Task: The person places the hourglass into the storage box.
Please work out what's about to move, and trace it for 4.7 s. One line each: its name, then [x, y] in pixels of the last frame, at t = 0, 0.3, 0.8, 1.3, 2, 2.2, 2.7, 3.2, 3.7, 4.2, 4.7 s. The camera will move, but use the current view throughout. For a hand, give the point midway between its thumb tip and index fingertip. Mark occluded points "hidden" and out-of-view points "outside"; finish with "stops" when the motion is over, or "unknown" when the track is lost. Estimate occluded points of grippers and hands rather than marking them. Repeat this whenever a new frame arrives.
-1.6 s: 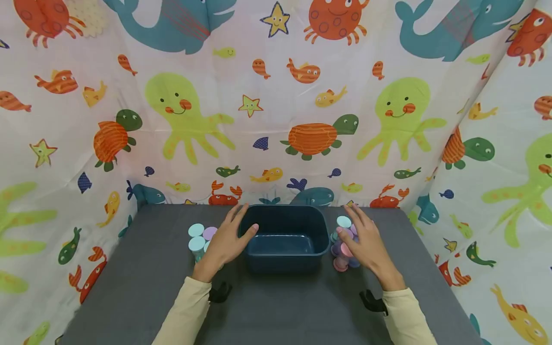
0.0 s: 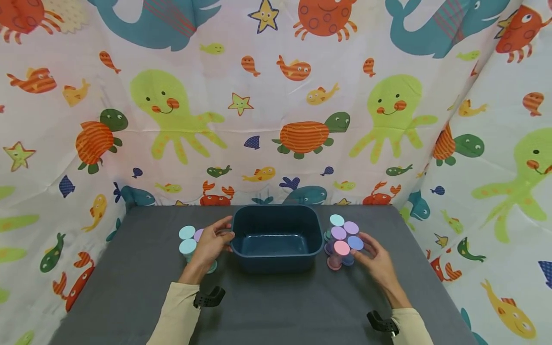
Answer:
blue hourglass: [352, 251] [352, 251] [357, 253] [371, 243] [349, 227] [341, 220] [315, 211] [294, 211] [275, 214] [264, 216] [259, 222]
right hand: [355, 240] [355, 241] [361, 242] [375, 235] [354, 217] [345, 210] [320, 200] [297, 202] [278, 205] [267, 207] [260, 212]

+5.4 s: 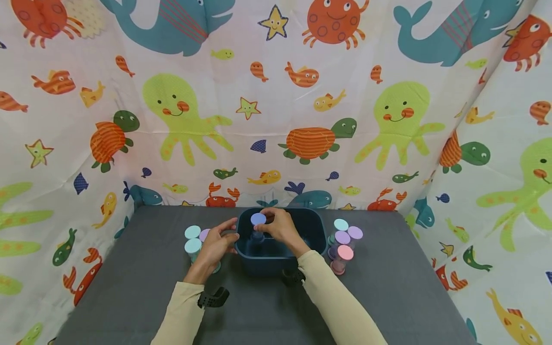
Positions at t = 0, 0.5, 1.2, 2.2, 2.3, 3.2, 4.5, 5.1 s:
right hand: [260, 220] [259, 222] [258, 226] [275, 215] [278, 215] [316, 211] [359, 228] [359, 231]

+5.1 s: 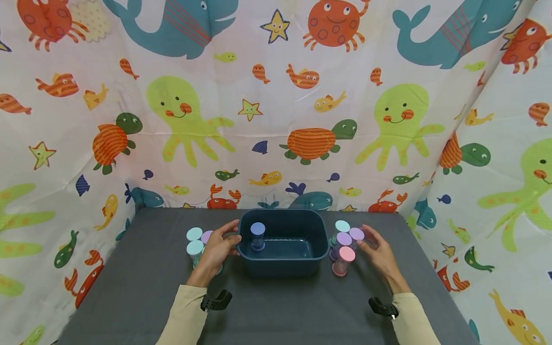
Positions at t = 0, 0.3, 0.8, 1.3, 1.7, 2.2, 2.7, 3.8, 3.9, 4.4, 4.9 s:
purple hourglass: [353, 241] [353, 241] [353, 241] [355, 240] [363, 239] [370, 229] [362, 220] [326, 216] [322, 215] [298, 217] [283, 224]
right hand: [360, 232] [358, 232] [356, 234] [358, 233] [366, 229] [373, 219] [366, 212] [331, 206] [327, 206] [301, 207] [285, 217]

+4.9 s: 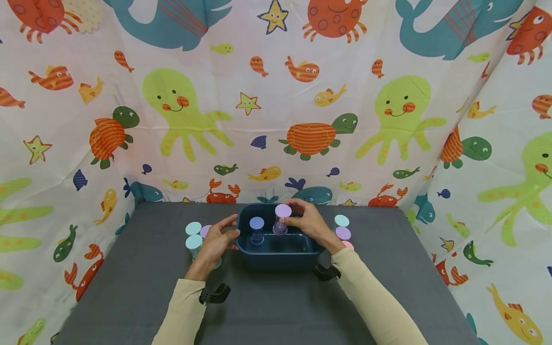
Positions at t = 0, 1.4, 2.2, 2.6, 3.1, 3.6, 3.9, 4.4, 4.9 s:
purple hourglass: [281, 219] [274, 235] stops
right hand: [284, 212] [276, 228] [275, 223] [277, 218] [283, 207] [299, 205] [311, 207] [335, 215] [346, 227]

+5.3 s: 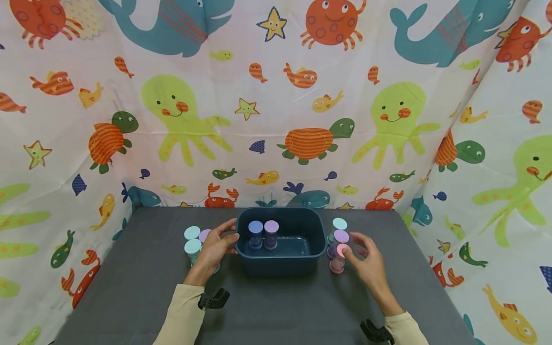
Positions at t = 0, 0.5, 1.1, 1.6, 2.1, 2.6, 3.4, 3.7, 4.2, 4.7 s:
pink hourglass: [340, 259] [343, 258] [340, 257] [340, 257] [346, 257] [349, 249] [342, 228] [335, 224] [313, 219] [300, 221]
right hand: [348, 240] [347, 246] [343, 250] [344, 249] [351, 248] [355, 239] [346, 218] [339, 214] [315, 210] [300, 212]

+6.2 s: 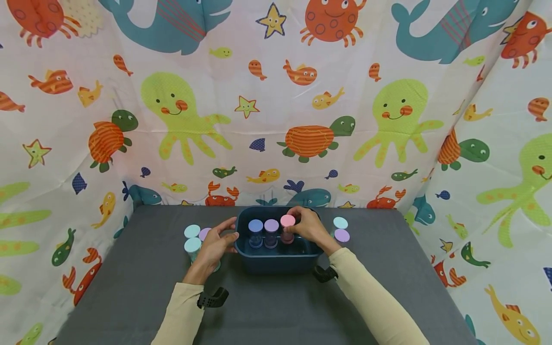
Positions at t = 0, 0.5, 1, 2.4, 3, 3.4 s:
right hand: [288, 222] [289, 226] [289, 226] [315, 211] [344, 218] [349, 228]

